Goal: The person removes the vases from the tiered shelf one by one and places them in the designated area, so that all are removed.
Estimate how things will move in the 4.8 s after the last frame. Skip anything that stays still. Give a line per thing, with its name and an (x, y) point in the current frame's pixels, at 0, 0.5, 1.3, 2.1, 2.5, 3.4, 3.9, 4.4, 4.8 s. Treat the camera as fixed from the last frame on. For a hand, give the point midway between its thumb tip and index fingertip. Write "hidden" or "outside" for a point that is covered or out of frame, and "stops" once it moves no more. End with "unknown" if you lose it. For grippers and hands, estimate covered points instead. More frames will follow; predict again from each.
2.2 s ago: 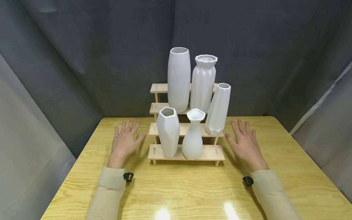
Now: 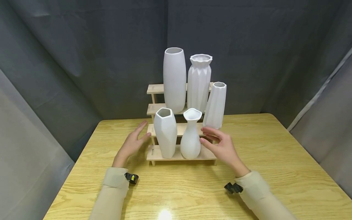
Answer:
white bulbous vase with flared rim: (191, 137) (190, 137) (191, 137) (201, 141) (207, 142) (225, 143) (234, 140) (238, 136) (236, 131)
right hand: (206, 134) (198, 132) (196, 133) (206, 137) (212, 137) (230, 138) (240, 135) (243, 130) (241, 126)

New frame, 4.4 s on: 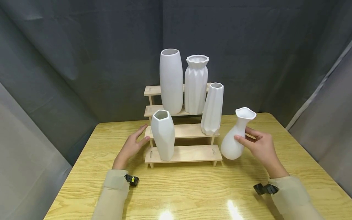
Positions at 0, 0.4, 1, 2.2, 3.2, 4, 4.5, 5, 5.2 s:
white bulbous vase with flared rim: (237, 136) (234, 131) (231, 126) (225, 115) (224, 111) (223, 105) (224, 96) (222, 112) (222, 112)
right hand: (241, 131) (239, 126) (236, 121) (227, 111) (225, 108) (223, 107) (221, 107) (224, 106) (226, 107)

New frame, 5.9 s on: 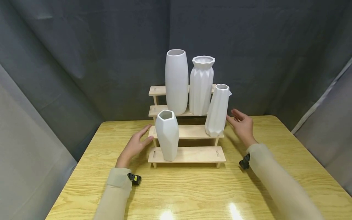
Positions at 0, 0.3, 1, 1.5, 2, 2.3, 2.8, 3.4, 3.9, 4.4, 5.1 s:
right hand: (233, 112) (235, 114) (238, 124) (236, 131) (229, 136) (222, 138) (211, 140) (200, 137) (194, 136) (187, 135) (179, 134)

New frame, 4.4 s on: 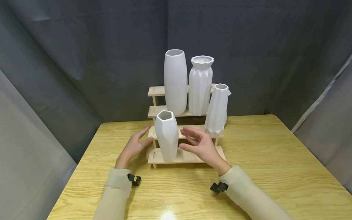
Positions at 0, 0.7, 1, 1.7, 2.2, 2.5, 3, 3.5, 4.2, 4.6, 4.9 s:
white faceted vase with pentagonal opening: (167, 136) (167, 136) (167, 136) (168, 136) (173, 138) (177, 140) (185, 142) (194, 144) (209, 143) (218, 143) (224, 144)
right hand: (187, 136) (178, 134) (175, 135) (174, 136) (179, 139) (183, 141) (191, 144) (199, 146) (215, 147) (223, 147) (228, 148)

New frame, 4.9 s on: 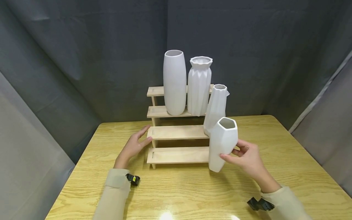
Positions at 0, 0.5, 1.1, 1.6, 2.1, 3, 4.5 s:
white faceted vase with pentagonal opening: (222, 144) (234, 142) (242, 135) (240, 128) (239, 124) (237, 117) (236, 111)
right hand: (226, 147) (238, 146) (244, 137) (243, 130) (241, 124) (239, 116) (237, 112)

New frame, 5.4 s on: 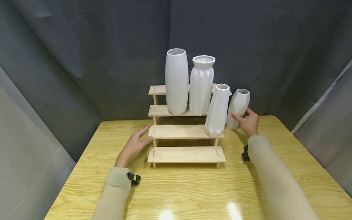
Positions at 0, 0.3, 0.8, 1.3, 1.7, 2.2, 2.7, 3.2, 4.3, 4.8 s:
right hand: (239, 111) (240, 110) (244, 111) (249, 116) (246, 120) (239, 125) (231, 128) (229, 127) (222, 120) (221, 119)

